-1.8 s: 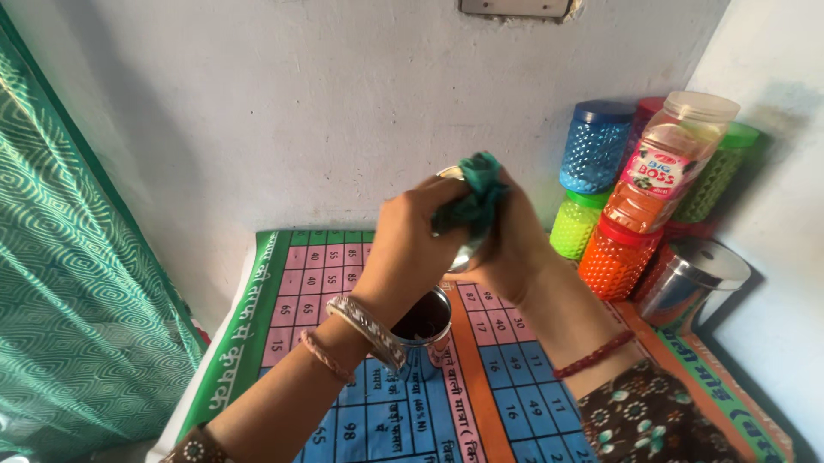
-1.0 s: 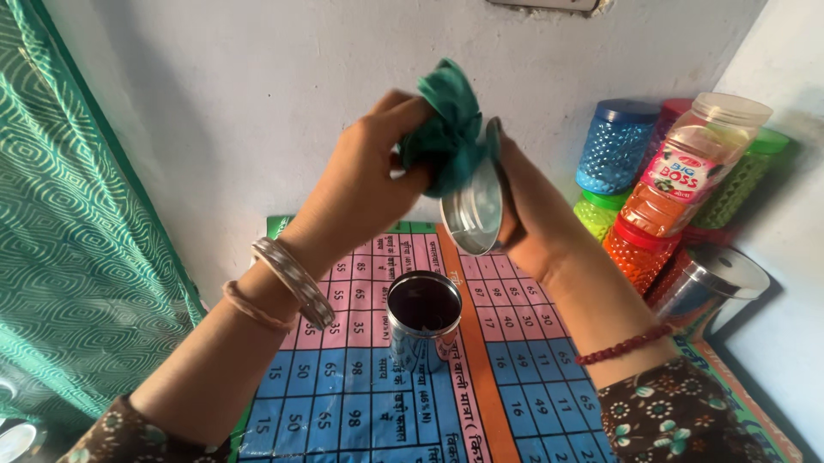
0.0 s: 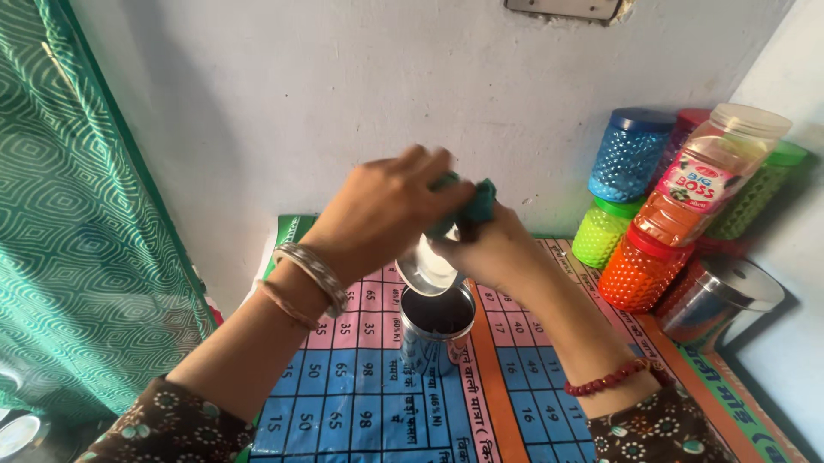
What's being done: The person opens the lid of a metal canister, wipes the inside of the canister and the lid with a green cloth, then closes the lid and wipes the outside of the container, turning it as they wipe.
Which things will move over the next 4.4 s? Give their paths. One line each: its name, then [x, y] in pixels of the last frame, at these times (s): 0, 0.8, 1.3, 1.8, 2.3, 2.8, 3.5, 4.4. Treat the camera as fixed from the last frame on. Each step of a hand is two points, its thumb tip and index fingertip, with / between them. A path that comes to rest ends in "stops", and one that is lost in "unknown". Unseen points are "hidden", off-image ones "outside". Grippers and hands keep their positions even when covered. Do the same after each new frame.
green cloth: [466, 203] [451, 155] [399, 237] [370, 282] stops
round steel lid: [430, 257] [446, 230] [458, 213] [438, 305] [440, 298] [450, 290] [441, 280] [442, 281]
left hand: [433, 205]/[456, 184] [432, 185]/[442, 151] [399, 229]/[411, 216] [451, 326]/[448, 257] [445, 335]/[445, 266] [456, 346]/[450, 273] [456, 341]/[451, 279] [374, 329]/[384, 315]
right hand: [440, 240]/[454, 222] [458, 206]/[466, 203] [477, 212]/[466, 200] [446, 309]/[432, 288] [425, 354]/[440, 273] [433, 361]/[452, 268] [432, 350]/[458, 281] [438, 294]/[439, 278]

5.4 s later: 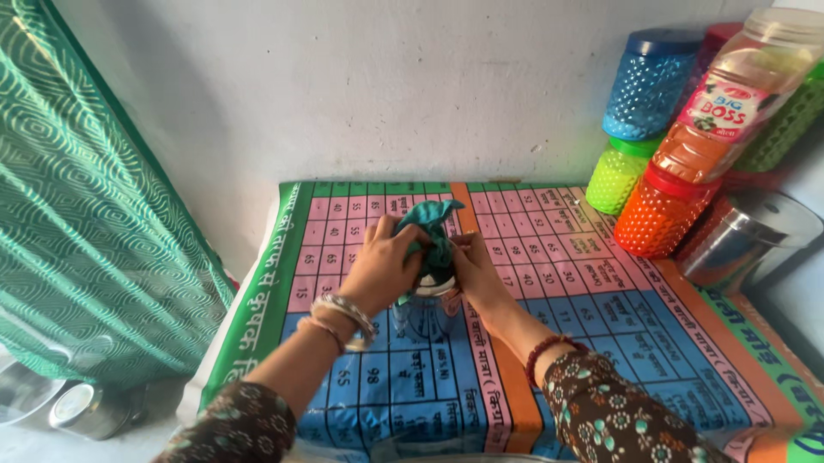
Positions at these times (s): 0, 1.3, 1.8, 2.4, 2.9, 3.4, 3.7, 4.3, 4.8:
green cloth: [430, 231] [415, 236] [409, 226] [350, 224] [385, 246] [414, 266] [416, 244] [420, 243] [416, 258]
round steel lid: [429, 270] [414, 269] [410, 262] [405, 251] [405, 251] hidden hidden hidden [403, 241]
small steel canister: [426, 306] [420, 307] [418, 299] [415, 290] [415, 290] [401, 309] hidden hidden hidden
left hand: [416, 257]/[424, 238] [418, 247]/[411, 230] [437, 268]/[434, 232] [343, 211]/[349, 221] [353, 180]/[367, 161] [407, 231]/[406, 242] [409, 241]/[405, 237] [416, 247]/[414, 232] [441, 293]/[417, 246]
right hand: [453, 244]/[448, 247] [447, 237]/[430, 254] [449, 232]/[434, 245] [436, 214]/[437, 188] [483, 214]/[480, 223] [421, 276]/[424, 251] [434, 254]/[438, 235] [426, 254]/[437, 228] [454, 234]/[455, 232]

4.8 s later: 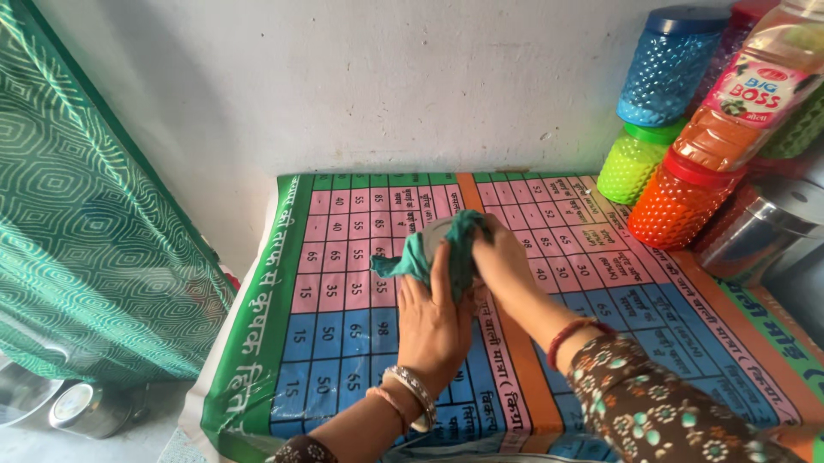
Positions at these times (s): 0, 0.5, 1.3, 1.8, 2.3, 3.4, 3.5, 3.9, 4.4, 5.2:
green cloth: [438, 252] [448, 238] [445, 228] [431, 223] [419, 272] [400, 299] [448, 243] [434, 238] [460, 242] [451, 232]
round steel lid: [438, 238] [472, 260] [463, 253] [446, 261] [451, 265] [446, 278] [448, 279] hidden hidden hidden
small steel canister: hidden [470, 295] [457, 294] [447, 300] [448, 304] [444, 316] [444, 317] [437, 320] [426, 325] [435, 302]
left hand: [463, 288]/[438, 239] [459, 239]/[450, 219] [448, 245]/[453, 217] [435, 238]/[420, 217] [439, 231]/[437, 236] [432, 244]/[414, 266] [441, 250]/[427, 249] [457, 304]/[449, 296] [431, 247]/[424, 230] [433, 260]/[428, 260]
right hand: [474, 226]/[473, 222] [488, 254]/[470, 276] [466, 237]/[446, 249] [449, 236]/[449, 217] [469, 246]/[451, 254] [458, 246]/[452, 278] [453, 249]/[446, 267] [458, 236]/[458, 213] [435, 327]/[443, 280] [442, 297]/[454, 286]

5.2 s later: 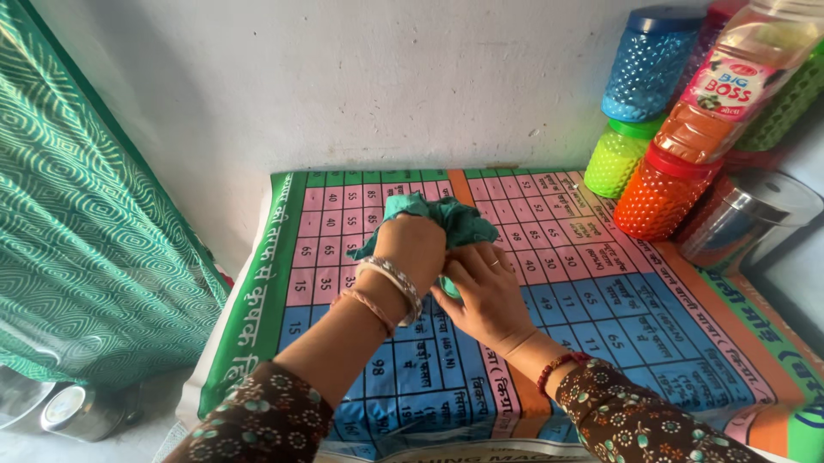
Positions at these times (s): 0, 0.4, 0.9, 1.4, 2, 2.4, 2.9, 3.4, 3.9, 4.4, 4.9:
green cloth: [444, 225] [448, 219] [462, 239] [461, 223] [437, 222] [466, 259] [460, 237] [462, 227] [441, 300] [463, 304] [443, 177]
round steel lid: hidden [429, 250] [431, 250] [436, 243] [437, 245] [438, 247] [431, 239] [433, 245] [440, 244] [446, 250] [445, 238]
small steel canister: [429, 289] [433, 278] [430, 286] [429, 283] hidden hidden hidden hidden [432, 272] [440, 281] [438, 271]
left hand: [427, 252]/[422, 252] [461, 174]/[463, 171] [439, 285]/[438, 179] [458, 292]/[429, 177] [441, 273]/[429, 187] [466, 288]/[443, 186] [445, 265]/[441, 200] [433, 301]/[449, 206] [447, 295]/[452, 211] [448, 296]/[458, 203] [437, 217]/[456, 153]
right hand: [436, 285]/[447, 274] [478, 170]/[480, 151] [469, 209]/[478, 203] [456, 219]/[452, 217] [429, 243]/[441, 210] [449, 209]/[427, 218] [450, 248]/[454, 238] [453, 233]/[449, 222] [468, 276]/[470, 285] [475, 239]/[457, 249] [488, 122]/[440, 152]

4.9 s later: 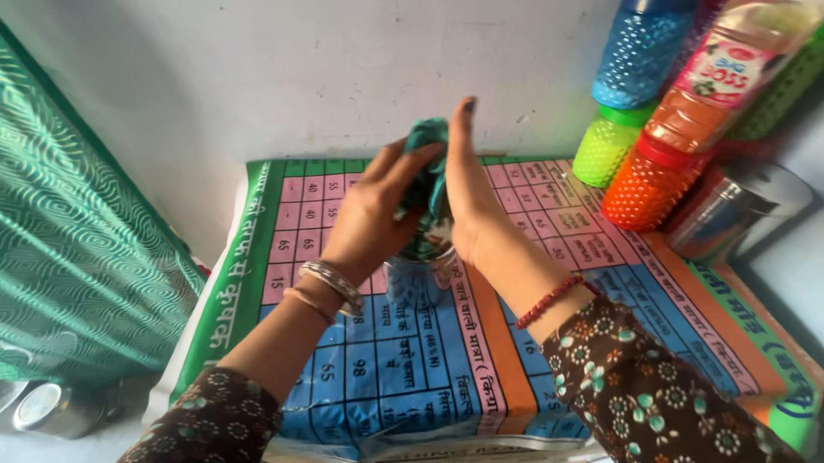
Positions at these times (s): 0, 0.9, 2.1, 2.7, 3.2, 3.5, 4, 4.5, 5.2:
green cloth: [426, 174] [389, 209] [430, 188] [365, 234] [419, 194] [425, 198] [436, 210] [420, 203] [388, 232]
small steel canister: [421, 274] [421, 270] [424, 276] [429, 268] [447, 267] [444, 271] [444, 271] [444, 272] [417, 278]
left hand: [420, 216]/[437, 148] [374, 208]/[384, 202] [404, 208]/[398, 199] [415, 223]/[382, 215] [434, 241]/[437, 189] [445, 246]/[444, 217] [464, 257]/[459, 232] [424, 242]/[425, 211] [386, 211]/[392, 229]
right hand: [471, 116]/[424, 147] [441, 219]/[432, 227] [453, 238]/[444, 244] [456, 230]/[463, 225] [449, 211]/[439, 190] [456, 208]/[457, 185] [468, 212]/[447, 198] [452, 211]/[438, 213] [421, 297]/[409, 198]

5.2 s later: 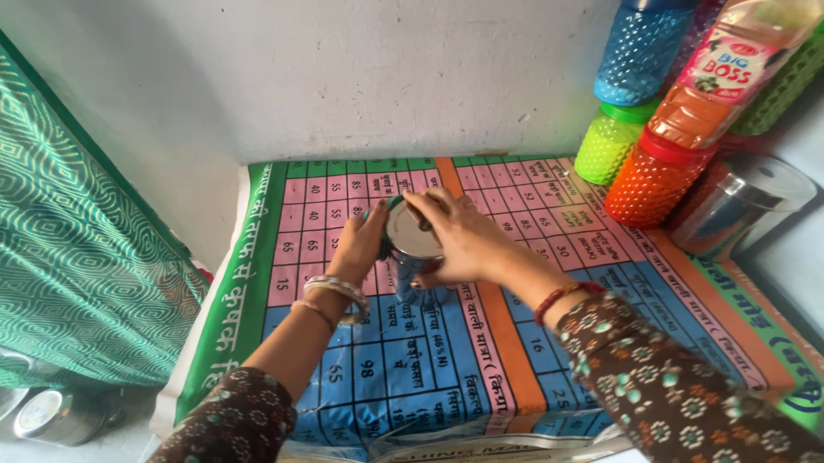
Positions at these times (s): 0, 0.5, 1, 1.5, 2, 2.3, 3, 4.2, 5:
green cloth: [388, 225] [375, 238] [377, 252] [383, 244] [380, 256] [380, 253] [477, 170] [452, 199] [455, 195]
round steel lid: [417, 229] [416, 222] [421, 238] [418, 235] [421, 247] [426, 243] [427, 239] [435, 232] [418, 225]
small steel canister: [420, 270] [417, 263] [425, 277] [422, 272] [428, 287] [430, 280] [427, 277] [439, 269] [438, 249]
left hand: [386, 205]/[392, 222] [374, 204]/[370, 212] [379, 227]/[392, 259] [383, 221]/[397, 220] [386, 256]/[390, 253] [384, 271]/[397, 260] [435, 246]/[389, 163] [458, 269]/[413, 166] [436, 273]/[422, 188]
right hand: [423, 290]/[409, 191] [417, 279]/[436, 186] [429, 295]/[439, 205] [419, 292]/[425, 198] [415, 305]/[451, 212] [420, 300]/[447, 210] [476, 176]/[472, 166] [439, 204]/[429, 214] [464, 170]/[439, 185]

